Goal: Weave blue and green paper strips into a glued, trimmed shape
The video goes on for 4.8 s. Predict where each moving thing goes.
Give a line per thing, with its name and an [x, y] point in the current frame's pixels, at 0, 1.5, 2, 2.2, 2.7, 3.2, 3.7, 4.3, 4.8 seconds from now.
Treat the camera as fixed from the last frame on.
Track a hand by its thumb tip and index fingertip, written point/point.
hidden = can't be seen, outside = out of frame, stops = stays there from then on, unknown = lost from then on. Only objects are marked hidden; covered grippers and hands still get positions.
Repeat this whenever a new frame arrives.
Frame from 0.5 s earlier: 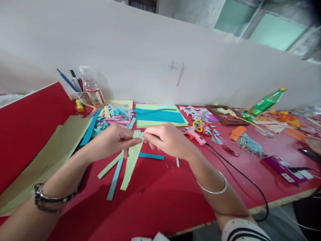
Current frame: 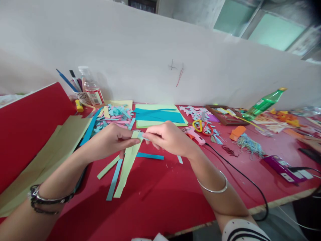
woven light blue and green paper strips: [132, 149] [112, 146] [112, 146] [113, 146] [114, 140] [111, 151] [112, 149] [116, 153] [117, 154]
folded light green paper strip: [109, 167] [109, 167] [115, 159] [117, 157] [124, 150] [162, 133] [148, 154] [147, 151] [169, 137]
folded blue V-shaped paper strip: [140, 155] [140, 155] [124, 160] [129, 159] [138, 158] stops
left hand: [138, 141]/[120, 148] [112, 139]/[93, 144] [104, 134]/[93, 131] [106, 136]/[96, 132] [113, 131]/[104, 142] [111, 144]/[109, 153] [113, 142]/[111, 148] [119, 146]/[116, 154] [118, 146]/[114, 156]
right hand: [143, 135]/[149, 145] [135, 144]/[130, 143] [122, 157]/[117, 157] unknown

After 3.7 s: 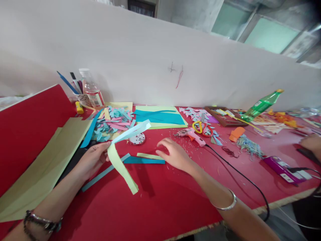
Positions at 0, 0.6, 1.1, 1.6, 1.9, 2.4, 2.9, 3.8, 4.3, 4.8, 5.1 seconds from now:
woven light blue and green paper strips: [112, 151] [116, 155] [118, 156] [117, 156] [115, 155] [114, 159] [123, 162] [126, 164] [128, 164] [127, 163] [126, 161]
folded light green paper strip: [149, 156] [149, 152] [171, 139] [163, 151] [163, 151] [163, 152] [166, 150] [167, 151] [170, 145] [176, 140] [177, 144]
left hand: [113, 144]/[112, 150] [120, 148]/[117, 156] [119, 148]/[115, 158] [119, 148]/[117, 158] [116, 148]/[115, 157] [115, 150]/[111, 163] [124, 153]/[120, 168] [128, 156]/[125, 170] [128, 159]/[123, 170] [125, 158]/[125, 166] [122, 157]/[121, 167]
right hand: [157, 151]/[157, 149] [153, 155]/[152, 156] [172, 134]/[171, 145] [158, 148]/[161, 160] [157, 147]/[160, 159] [158, 148]/[158, 158] [162, 141]/[159, 152] [160, 151]/[159, 151] [167, 138]/[162, 143] [175, 133]/[172, 145] [175, 136]/[174, 151]

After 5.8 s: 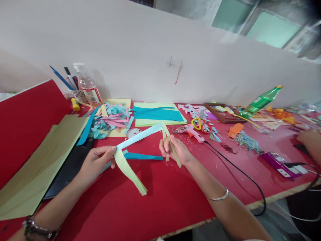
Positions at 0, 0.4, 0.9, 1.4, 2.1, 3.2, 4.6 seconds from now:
woven light blue and green paper strips: [119, 155] [120, 156] [121, 156] [121, 157] [122, 159] [129, 163] [142, 172]
folded light green paper strip: [170, 143] [173, 143] [171, 143] [171, 144] [170, 144] [169, 146] [152, 159]
left hand: [116, 148]/[115, 164] [117, 148]/[115, 164] [118, 149]/[116, 166] [118, 149]/[116, 165] [121, 151]/[117, 167] [128, 155]/[121, 168] [137, 169]/[142, 171]
right hand: [171, 136]/[168, 151] [174, 135]/[171, 152] [171, 135]/[167, 148] [169, 134]/[167, 148] [167, 134]/[164, 143] [168, 137]/[166, 151] [149, 150]/[147, 164]

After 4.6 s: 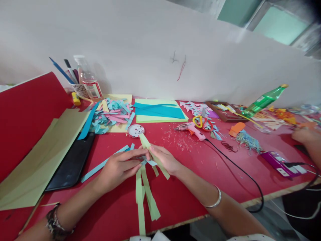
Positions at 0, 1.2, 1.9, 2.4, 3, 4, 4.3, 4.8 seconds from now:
woven light blue and green paper strips: [143, 167] [145, 175] [143, 169] [142, 169] [142, 169] [136, 156] [136, 156] [134, 154]
folded light green paper strip: [153, 155] [160, 156] [166, 141] [162, 142] [160, 152] [153, 159] [152, 155] [156, 153]
left hand: [138, 164]/[143, 166] [144, 170]/[146, 177] [142, 163]/[138, 174] [142, 164]/[138, 173] [142, 165]/[140, 173] [131, 151]/[132, 158] [131, 152]/[132, 161] [130, 150]/[129, 160]
right hand: [150, 146]/[148, 160] [158, 144]/[158, 158] [166, 133]/[160, 139] [161, 141]/[160, 149] [157, 146]/[156, 158] [148, 152]/[148, 164] [150, 148]/[149, 152] [150, 144]/[150, 147]

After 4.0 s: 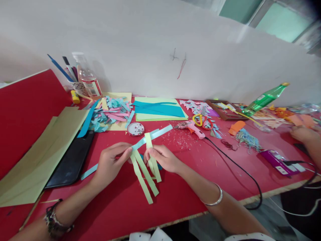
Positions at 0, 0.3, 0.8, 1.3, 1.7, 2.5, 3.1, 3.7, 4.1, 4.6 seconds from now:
right hand: [148, 149]/[148, 161] [149, 146]/[149, 150] [150, 142]/[149, 145] [147, 146]/[147, 152] [147, 145]/[148, 152] [146, 149]/[145, 152] [146, 148]/[146, 155] [145, 149]/[145, 155] [143, 151]/[143, 158] [143, 153]/[147, 161]

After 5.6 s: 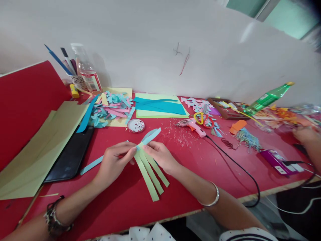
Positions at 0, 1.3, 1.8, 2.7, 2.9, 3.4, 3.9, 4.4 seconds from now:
woven light blue and green paper strips: [140, 153] [140, 152] [141, 151] [142, 154] [141, 155] [141, 154] [156, 154] [156, 161]
folded light green paper strip: [155, 167] [157, 166] [157, 166] [160, 167] [161, 168] [160, 167] [175, 165] [176, 165]
folded blue V-shaped paper strip: [93, 164] [93, 164] [93, 164] [93, 164] [93, 164] [93, 164] [126, 144] [114, 137]
left hand: [136, 148]/[134, 161] [137, 148]/[136, 161] [137, 147]/[137, 160] [139, 149]/[137, 160] [140, 150]/[138, 158] [138, 149]/[137, 156] [142, 167]/[148, 150] [124, 160]/[130, 152]
right hand: [143, 146]/[142, 151] [145, 145]/[146, 148] [145, 145]/[145, 148] [144, 149]/[142, 150] [142, 151]/[140, 152] [141, 150]/[142, 153] [158, 150]/[160, 153] [157, 158]/[158, 160]

